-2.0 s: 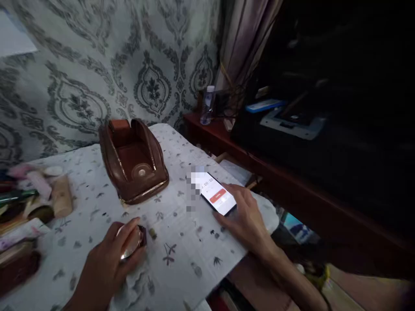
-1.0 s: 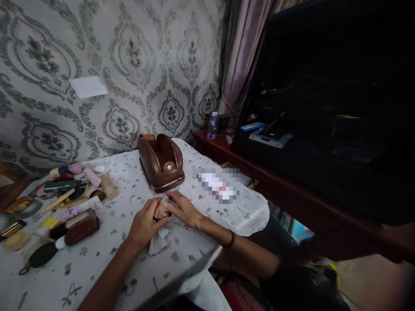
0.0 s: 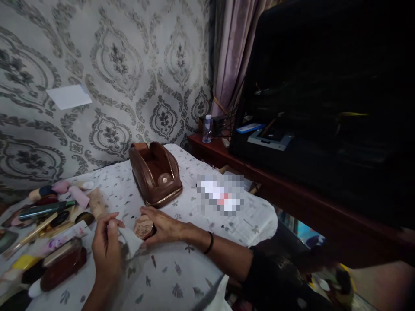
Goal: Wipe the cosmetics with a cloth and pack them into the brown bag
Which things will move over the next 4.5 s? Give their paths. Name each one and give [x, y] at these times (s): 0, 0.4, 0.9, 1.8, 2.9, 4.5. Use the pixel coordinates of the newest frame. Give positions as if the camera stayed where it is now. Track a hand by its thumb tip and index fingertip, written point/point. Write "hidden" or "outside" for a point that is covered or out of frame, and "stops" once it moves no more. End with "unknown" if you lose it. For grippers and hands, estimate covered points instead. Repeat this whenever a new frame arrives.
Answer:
dark red jar with rose-gold lid: [145, 227] [146, 229] [147, 231] [148, 230] [146, 224] [144, 212]
white cloth: [128, 241] [151, 231] [135, 227] [141, 232] [135, 221] [142, 243]
left hand: [112, 221]/[118, 216] [150, 232]/[151, 220] [136, 220]/[133, 223] [153, 234]/[146, 213] [142, 227]/[136, 207] [144, 222]/[145, 213]
right hand: [142, 254]/[137, 209] [149, 244]/[138, 211] [144, 250]/[141, 226] [145, 248]/[139, 201] [140, 246]/[141, 225] [142, 225]/[141, 201]

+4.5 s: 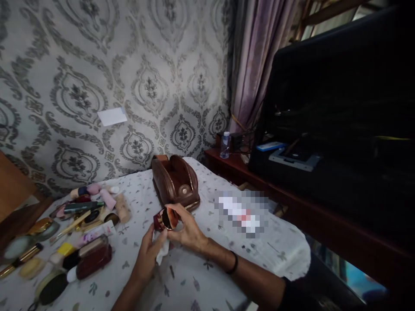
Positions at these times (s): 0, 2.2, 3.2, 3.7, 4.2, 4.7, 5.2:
dark red jar with rose-gold lid: [165, 219] hidden hidden hidden hidden [170, 172] [170, 172]
white cloth: [162, 249] [158, 239] [159, 239] [158, 237] [158, 239] [161, 241] [161, 241]
left hand: [166, 228]/[165, 221] [165, 226]/[163, 233] stops
right hand: [163, 231]/[163, 208] [164, 164]/[167, 163] unknown

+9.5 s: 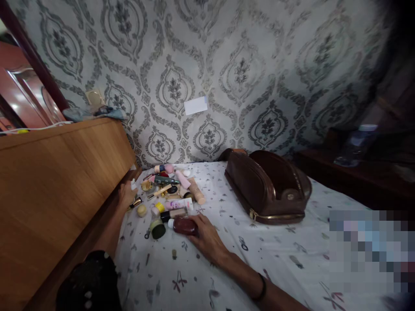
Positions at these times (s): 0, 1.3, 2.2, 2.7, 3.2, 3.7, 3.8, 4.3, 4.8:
white cloth: [134, 184] [193, 221] [187, 201] [164, 200] [204, 215] [204, 235] [204, 240] [201, 245] [202, 238]
frosted jar with gold lid: [147, 187] [207, 228] [208, 230] [208, 230] [208, 226] [206, 234] [203, 232] [201, 232] [199, 228]
dark red bottle with white cap: [184, 226] [149, 204] stops
left hand: [138, 187]/[135, 183] [201, 215]/[199, 208] [191, 209]/[188, 207] [167, 187]/[166, 189] [210, 214]/[211, 211] [215, 221]/[215, 222] [214, 219]/[213, 224] [202, 217]/[203, 220] [212, 233]/[203, 218]
right hand: [191, 235]/[186, 220] [206, 245]/[205, 219] [209, 245]/[205, 220] [209, 244]/[205, 220] [206, 243]/[204, 220] [204, 246]/[206, 229] [204, 248]/[205, 227] [204, 251]/[202, 221] [206, 244]/[206, 227]

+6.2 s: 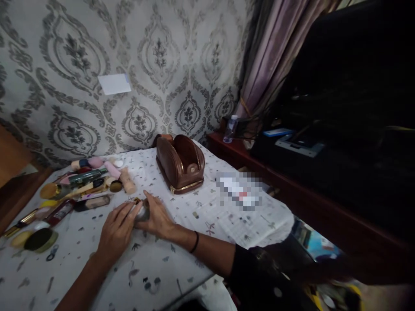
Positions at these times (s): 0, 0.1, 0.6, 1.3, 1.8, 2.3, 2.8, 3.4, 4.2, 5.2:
white cloth: hidden hidden hidden hidden [128, 210] [116, 225] [117, 234] [121, 223] [122, 225] [122, 235]
frosted jar with gold lid: [141, 211] [140, 212] [132, 218] [133, 212] [135, 201] [133, 207] [131, 210] [134, 204] stops
left hand: [132, 218]/[142, 205] [133, 216]/[140, 203] [125, 210]/[131, 206] [125, 211]/[130, 206] [125, 213]/[134, 207] [119, 208]/[121, 204] [124, 212]/[127, 198] [121, 209]/[126, 196] [121, 210]/[128, 196] [131, 212]/[135, 200]
right hand: [133, 227]/[142, 189] [134, 228]/[143, 188] [133, 233]/[129, 196] [132, 225]/[133, 202] [138, 206]/[141, 195] [140, 203]/[133, 204] [137, 205]/[131, 205] [136, 206]/[137, 196] [135, 213]/[137, 194] [138, 208]/[138, 195]

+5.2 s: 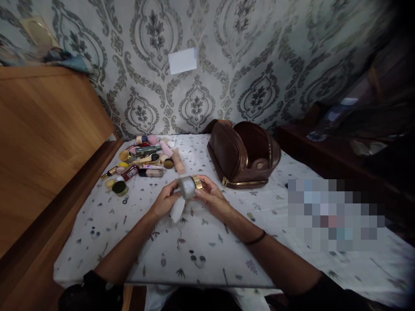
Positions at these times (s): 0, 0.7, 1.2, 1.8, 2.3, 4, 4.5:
white cloth: [177, 208] [178, 200] [181, 202] [179, 205] [186, 202] [187, 205] [183, 208]
frosted jar with gold lid: [190, 187] [193, 180] [195, 182] [194, 182] [263, 117] [235, 142] hidden
left hand: [186, 191]/[190, 181] [184, 187]/[180, 179] [181, 190]/[186, 186] [183, 188]/[182, 183] [189, 192]/[188, 190] stops
right hand: [195, 190]/[194, 178] [193, 187]/[200, 175] [202, 178]/[201, 182] [199, 186]/[199, 175] [260, 122]/[274, 108] [230, 142]/[231, 139] [244, 123]/[235, 125]

